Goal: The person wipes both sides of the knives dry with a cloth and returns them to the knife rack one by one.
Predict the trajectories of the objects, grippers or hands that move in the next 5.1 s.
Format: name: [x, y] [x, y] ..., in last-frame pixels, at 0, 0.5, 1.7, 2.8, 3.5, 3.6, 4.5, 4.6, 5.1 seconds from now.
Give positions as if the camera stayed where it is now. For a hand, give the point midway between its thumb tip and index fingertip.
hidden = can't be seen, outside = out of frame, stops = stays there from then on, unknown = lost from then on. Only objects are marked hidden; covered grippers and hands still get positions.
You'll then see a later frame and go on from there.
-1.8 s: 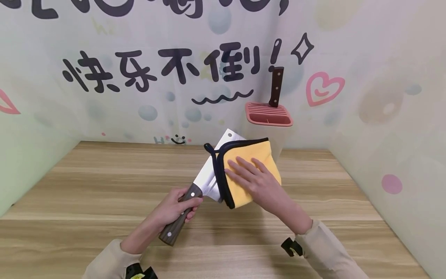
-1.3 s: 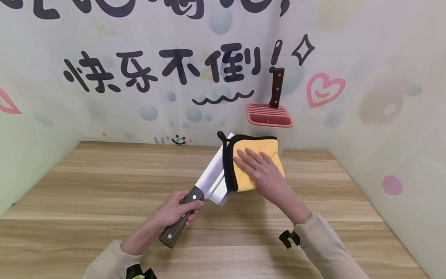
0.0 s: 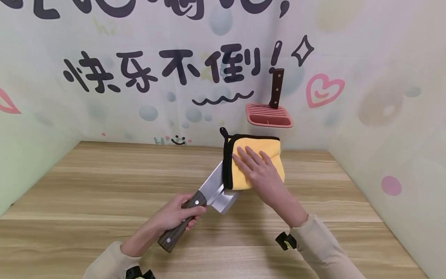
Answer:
steel cleaver with dark wooden handle: [212, 184] [212, 185] [212, 182] [203, 178] [205, 178] [205, 178] [209, 183] stops
yellow cloth with black trim: [253, 162] [249, 166] [248, 172] [238, 188] [247, 180] [249, 178] [266, 165] [268, 164] [262, 166]
left hand: [204, 211] [205, 210] [207, 206] [202, 202] [201, 202] [200, 203] [201, 209] stops
right hand: [241, 164] [237, 167] [233, 173] [225, 191] [235, 182] [237, 179] [254, 167] [256, 165] [250, 167]

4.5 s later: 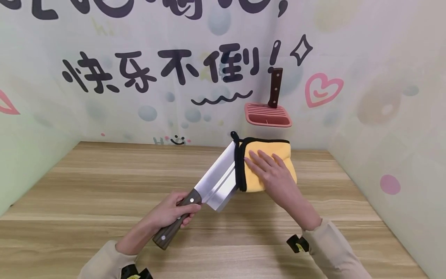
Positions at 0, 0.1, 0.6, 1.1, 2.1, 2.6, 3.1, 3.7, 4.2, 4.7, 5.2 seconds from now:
yellow cloth with black trim: [265, 164] [267, 164] [261, 166] [255, 166] [254, 166] [245, 172] [237, 179] [235, 181] [237, 178] [239, 181] [235, 183]
left hand: [200, 209] [199, 209] [201, 210] [202, 210] [205, 209] [206, 207] [205, 207] [204, 205] [206, 204] [207, 201] [206, 193]
right hand: [253, 166] [255, 165] [249, 167] [244, 168] [242, 167] [232, 174] [222, 182] [221, 184] [227, 183] [228, 186] [225, 187]

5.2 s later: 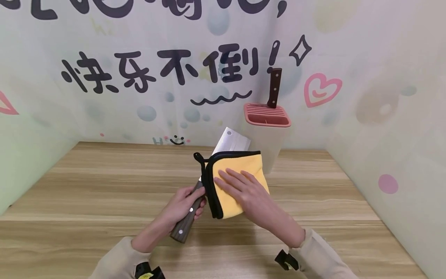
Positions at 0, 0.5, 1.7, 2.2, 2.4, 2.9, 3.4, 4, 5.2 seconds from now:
steel cleaver with dark wooden handle: [206, 175] [211, 168] [209, 155] [208, 151] [207, 151] [207, 152] [210, 152] [211, 159] [205, 152]
yellow cloth with black trim: [235, 183] [229, 182] [222, 196] [222, 203] [221, 206] [223, 206] [227, 189] [231, 174] [223, 192]
left hand: [206, 193] [206, 182] [201, 167] [199, 164] [199, 162] [200, 162] [202, 165] [205, 172] [197, 161]
right hand: [225, 187] [217, 185] [207, 201] [208, 211] [208, 218] [209, 217] [211, 196] [213, 176] [207, 196]

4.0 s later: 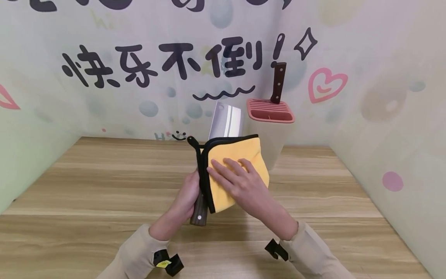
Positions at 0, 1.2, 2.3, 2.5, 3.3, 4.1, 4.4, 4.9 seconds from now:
steel cleaver with dark wooden handle: [214, 156] [208, 148] [204, 149] [203, 149] [209, 151] [212, 156] [210, 155] [207, 153]
yellow cloth with black trim: [233, 171] [226, 189] [221, 205] [222, 204] [225, 191] [226, 182] [225, 184] [220, 195]
left hand: [208, 169] [200, 158] [196, 154] [195, 154] [202, 163] [204, 172] [202, 171] [199, 168]
right hand: [216, 173] [210, 193] [209, 216] [209, 213] [210, 191] [213, 177] [210, 181] [204, 193]

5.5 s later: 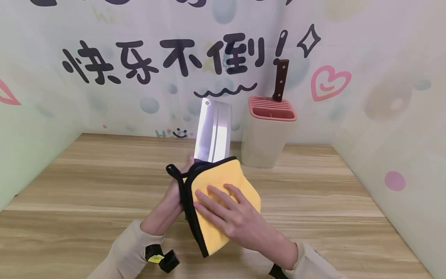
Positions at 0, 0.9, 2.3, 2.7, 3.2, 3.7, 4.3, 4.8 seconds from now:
steel cleaver with dark wooden handle: [206, 153] [207, 154] hidden [206, 162] [209, 156] [208, 153] [205, 153] [201, 152]
yellow cloth with black trim: [220, 202] [217, 208] [232, 195] [235, 189] [230, 184] [229, 181] [229, 188] [228, 202]
right hand: [203, 207] [200, 213] [216, 198] [220, 191] [217, 183] [217, 180] [214, 188] [212, 205]

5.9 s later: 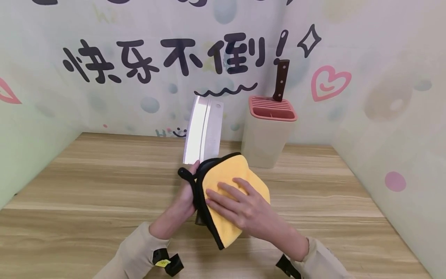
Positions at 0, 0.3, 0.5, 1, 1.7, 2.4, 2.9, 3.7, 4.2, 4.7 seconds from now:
yellow cloth with black trim: [231, 198] [232, 190] [233, 185] [235, 177] [234, 179] [227, 197] [222, 205] [228, 195] [232, 183] [236, 177]
right hand: [215, 201] [216, 192] [217, 188] [222, 176] [221, 179] [213, 197] [207, 210] [213, 198] [216, 185] [220, 177]

